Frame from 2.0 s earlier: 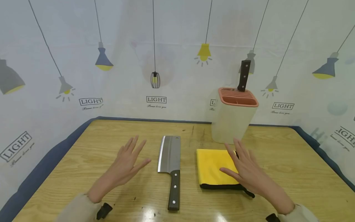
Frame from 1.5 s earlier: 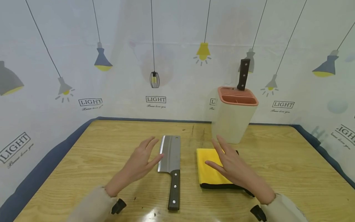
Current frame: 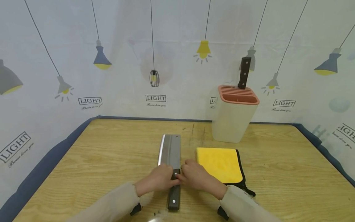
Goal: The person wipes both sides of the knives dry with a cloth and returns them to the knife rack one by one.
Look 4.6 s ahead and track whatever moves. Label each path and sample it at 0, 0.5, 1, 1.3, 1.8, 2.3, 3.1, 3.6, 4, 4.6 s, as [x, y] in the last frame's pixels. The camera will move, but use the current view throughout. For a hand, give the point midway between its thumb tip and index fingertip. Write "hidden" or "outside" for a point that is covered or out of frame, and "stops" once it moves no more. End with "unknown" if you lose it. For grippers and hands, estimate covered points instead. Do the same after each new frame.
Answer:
steel cleaver with dark handle: [172, 162] [172, 162] [172, 162] [172, 162] [172, 162] [174, 160] [179, 150] [181, 145] [184, 141] [183, 140]
left hand: [176, 177] [176, 178] [176, 178] [176, 176] [178, 177] [182, 176] [185, 171] [188, 160] [188, 156] [185, 157]
right hand: [181, 172] [178, 172] [177, 172] [176, 169] [176, 170] [177, 168] [182, 158] [185, 153] [186, 150] [187, 149]

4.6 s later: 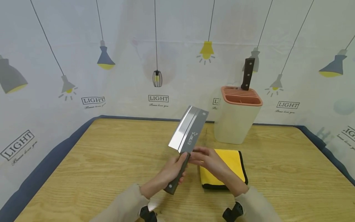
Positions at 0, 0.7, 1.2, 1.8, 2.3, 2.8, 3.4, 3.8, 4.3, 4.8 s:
yellow cloth with black trim: [224, 168] [224, 168] [220, 164] [217, 155] [218, 138] [207, 149] [207, 150] [207, 149] [212, 141] [219, 131]
left hand: [188, 157] [183, 157] [183, 158] [182, 158] [183, 159] [187, 161] [187, 163] [187, 164] [185, 164] [183, 165]
right hand: [189, 150] [214, 175] [217, 164] [221, 156] [219, 137] [198, 146] [194, 149] [192, 146] [199, 141] [206, 131]

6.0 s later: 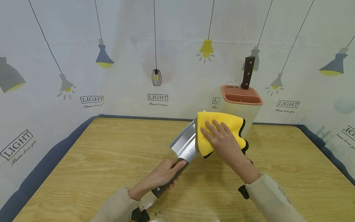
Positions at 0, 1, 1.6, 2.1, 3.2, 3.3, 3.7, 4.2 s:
yellow cloth with black trim: [220, 133] [204, 145] [206, 143] [214, 136] [226, 130] [226, 130] [221, 134] [210, 142]
right hand: [206, 132] [189, 146] [193, 145] [202, 137] [212, 128] [212, 129] [206, 133] [196, 141]

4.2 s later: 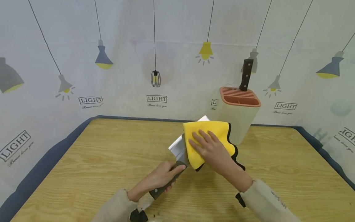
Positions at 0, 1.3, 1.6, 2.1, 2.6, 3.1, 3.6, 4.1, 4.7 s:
yellow cloth with black trim: [209, 143] [203, 145] [209, 140] [218, 134] [224, 132] [222, 136] [212, 141] [204, 145] [201, 146]
right hand: [195, 142] [191, 148] [196, 142] [206, 134] [212, 131] [208, 134] [198, 141] [192, 147] [190, 149]

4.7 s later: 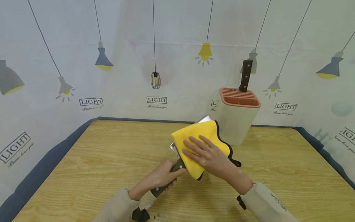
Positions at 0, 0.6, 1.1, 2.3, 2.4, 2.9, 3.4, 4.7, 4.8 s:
yellow cloth with black trim: [201, 147] [209, 142] [216, 136] [222, 136] [221, 138] [212, 143] [204, 148] [207, 147] [210, 146]
right hand: [190, 150] [197, 142] [204, 136] [208, 135] [207, 136] [198, 143] [192, 150] [196, 149] [198, 147]

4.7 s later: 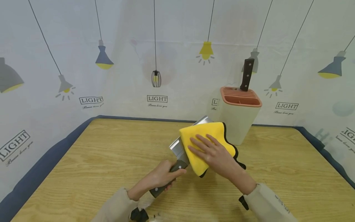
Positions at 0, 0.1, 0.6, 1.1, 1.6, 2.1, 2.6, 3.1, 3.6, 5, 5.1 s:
yellow cloth with black trim: [208, 146] [211, 145] [220, 138] [227, 135] [226, 136] [218, 142] [208, 149] [203, 152] [205, 149] [227, 136] [227, 136]
right hand: [196, 148] [198, 146] [208, 138] [215, 134] [212, 135] [205, 141] [196, 150] [191, 155] [193, 150] [213, 135] [214, 136]

